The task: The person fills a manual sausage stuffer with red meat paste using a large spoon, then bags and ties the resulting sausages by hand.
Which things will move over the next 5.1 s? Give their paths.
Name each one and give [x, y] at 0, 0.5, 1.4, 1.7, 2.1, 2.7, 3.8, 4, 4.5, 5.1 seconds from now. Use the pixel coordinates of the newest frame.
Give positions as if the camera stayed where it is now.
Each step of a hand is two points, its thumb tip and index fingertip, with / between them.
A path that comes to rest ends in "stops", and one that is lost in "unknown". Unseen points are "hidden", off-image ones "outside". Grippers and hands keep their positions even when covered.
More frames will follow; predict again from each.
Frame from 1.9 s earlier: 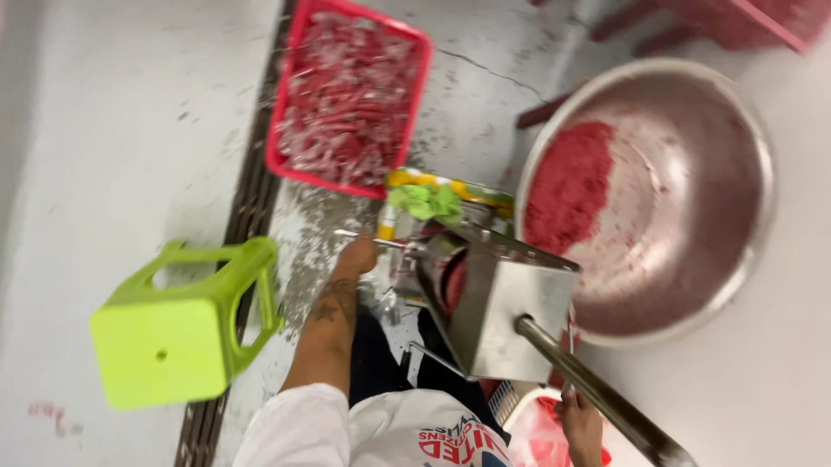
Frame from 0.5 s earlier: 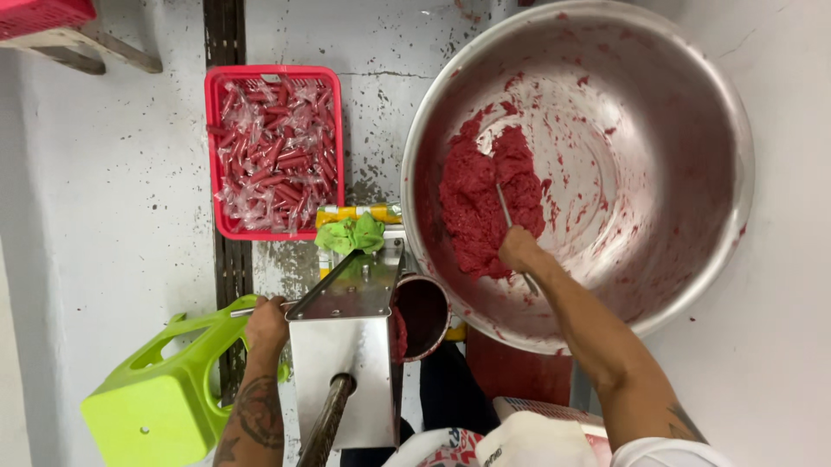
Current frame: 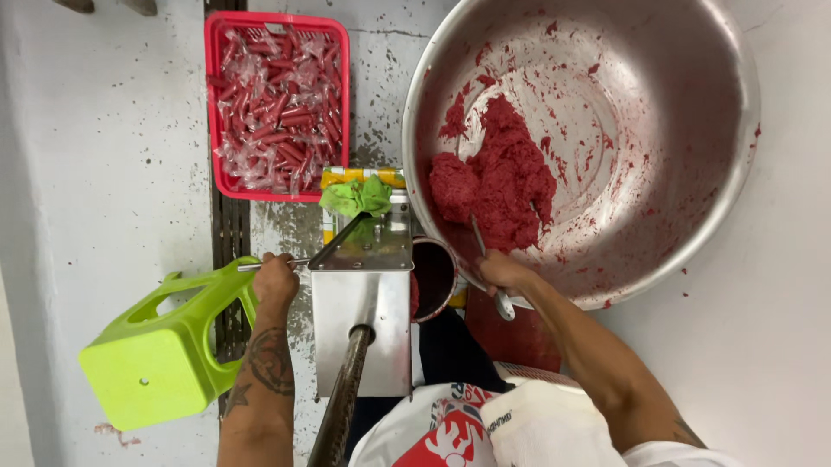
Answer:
large metal spoon: [480, 244] [526, 306] [446, 309] [471, 311] [491, 317] [490, 180] [498, 249] [498, 268] [525, 314] [438, 310]
right hand: [475, 262]/[476, 279] [534, 326]/[536, 336] [461, 333]/[463, 323] [503, 336]/[495, 324] [528, 349]/[530, 344] [493, 215]/[496, 218] [498, 279]/[500, 295] [497, 286]/[500, 289] [534, 346]/[537, 356] [455, 335]/[458, 337]

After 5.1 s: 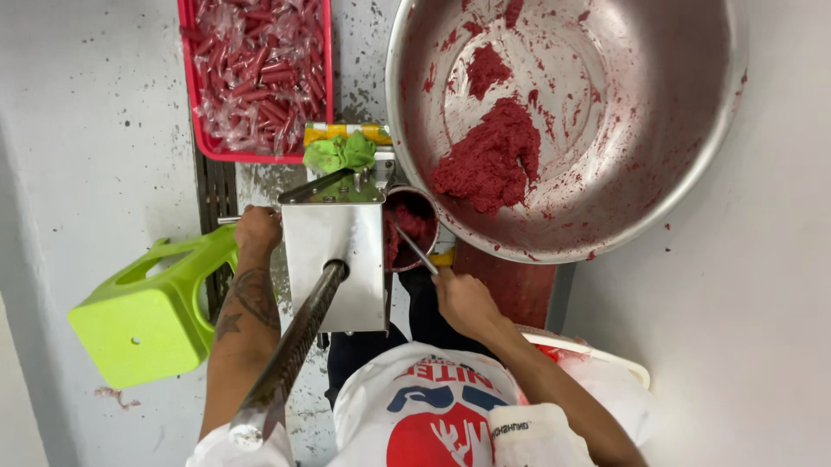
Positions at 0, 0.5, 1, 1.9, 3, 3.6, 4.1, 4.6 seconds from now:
large metal spoon: [422, 257] [424, 230] [423, 228] [564, 145] [536, 57] [523, 116] [515, 109] [521, 94]
right hand: [438, 280]/[442, 283] [441, 246]/[436, 234] [445, 244]/[438, 231] [584, 179]/[572, 172] [538, 83]/[538, 74] [534, 156]/[527, 154] [522, 143]/[519, 145] [528, 132]/[523, 122]

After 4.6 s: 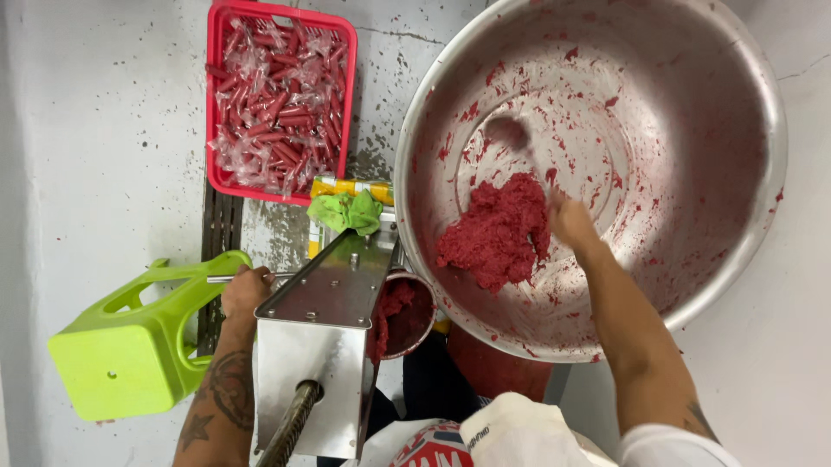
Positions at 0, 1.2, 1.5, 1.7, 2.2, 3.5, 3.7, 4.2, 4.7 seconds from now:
large metal spoon: [539, 179] [541, 114] [484, 226] [495, 218] [473, 280] [541, 220] [585, 216] [619, 124] [578, 158]
right hand: [543, 219]/[538, 207] [531, 135]/[533, 134] [496, 260]/[493, 242] [492, 257]/[487, 232] [484, 338]/[487, 294] [539, 260]/[541, 264] [564, 254]/[570, 237] [613, 148]/[615, 137] [578, 186]/[573, 174]

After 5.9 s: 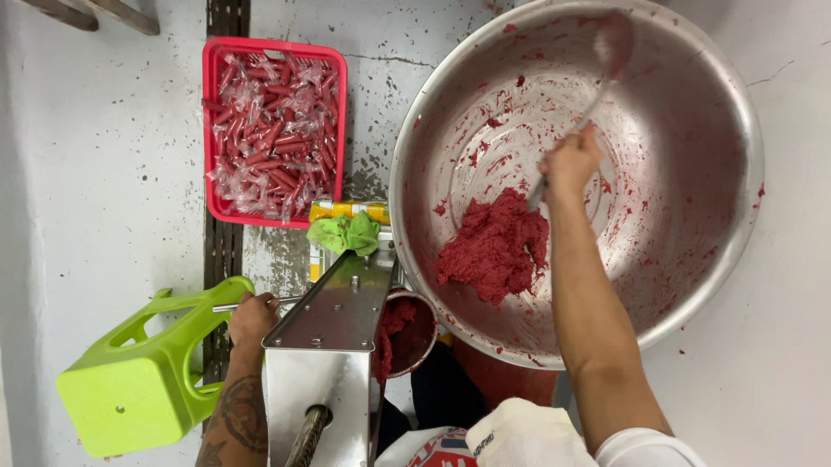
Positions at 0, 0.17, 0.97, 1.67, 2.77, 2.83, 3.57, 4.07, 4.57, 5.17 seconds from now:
large metal spoon: [588, 112] [510, 144] [558, 125] [494, 164] [548, 151] [563, 133] [497, 187] [510, 191] [531, 315] [422, 349]
right hand: [573, 138]/[585, 125] [504, 176]/[503, 157] [550, 144]/[557, 134] [494, 197]/[494, 185] [538, 182]/[538, 169] [545, 165]/[548, 151] [502, 229]/[503, 194] [511, 224]/[516, 196] [547, 355]/[543, 334] [444, 379]/[431, 360]

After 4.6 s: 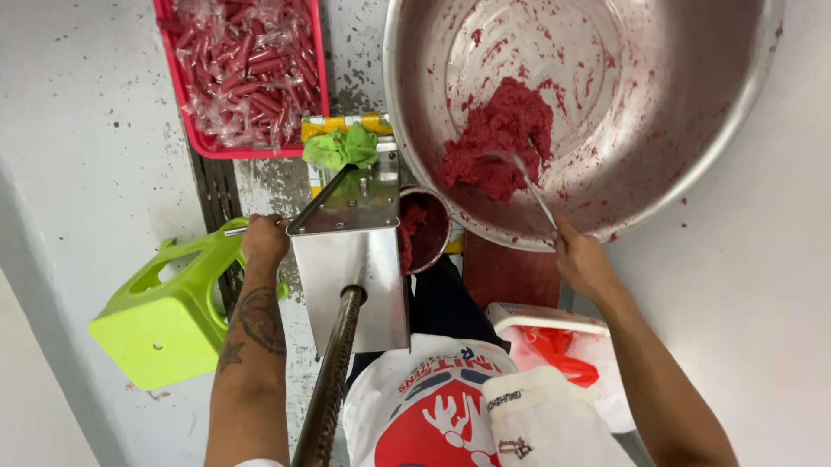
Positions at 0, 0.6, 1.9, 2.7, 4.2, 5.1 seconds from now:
large metal spoon: [540, 202] [437, 243] [511, 230] [448, 257] [578, 221] [559, 245]
right hand: [557, 237]/[552, 219] [462, 267]/[447, 253] [519, 260]/[523, 266] [473, 286]/[469, 271] [592, 268]/[591, 250] [583, 282]/[575, 269]

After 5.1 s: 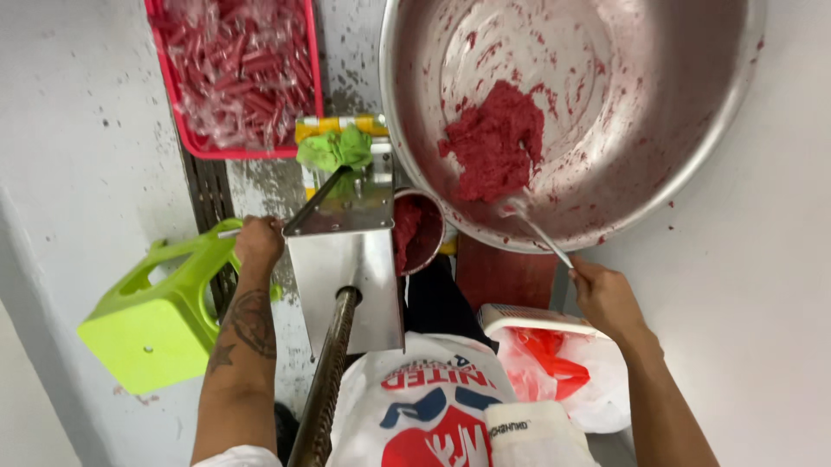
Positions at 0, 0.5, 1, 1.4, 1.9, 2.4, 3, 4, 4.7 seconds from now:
large metal spoon: [549, 243] [530, 261] [535, 263] [525, 260] [541, 246] [530, 148] [505, 214] [446, 257] [495, 253]
right hand: [573, 279]/[565, 266] [547, 294]/[542, 285] [552, 298]/[548, 283] [535, 294]/[533, 281] [549, 279]/[547, 263] [508, 193]/[523, 188] [510, 236]/[513, 242] [460, 287]/[470, 295] [510, 296]/[502, 313]

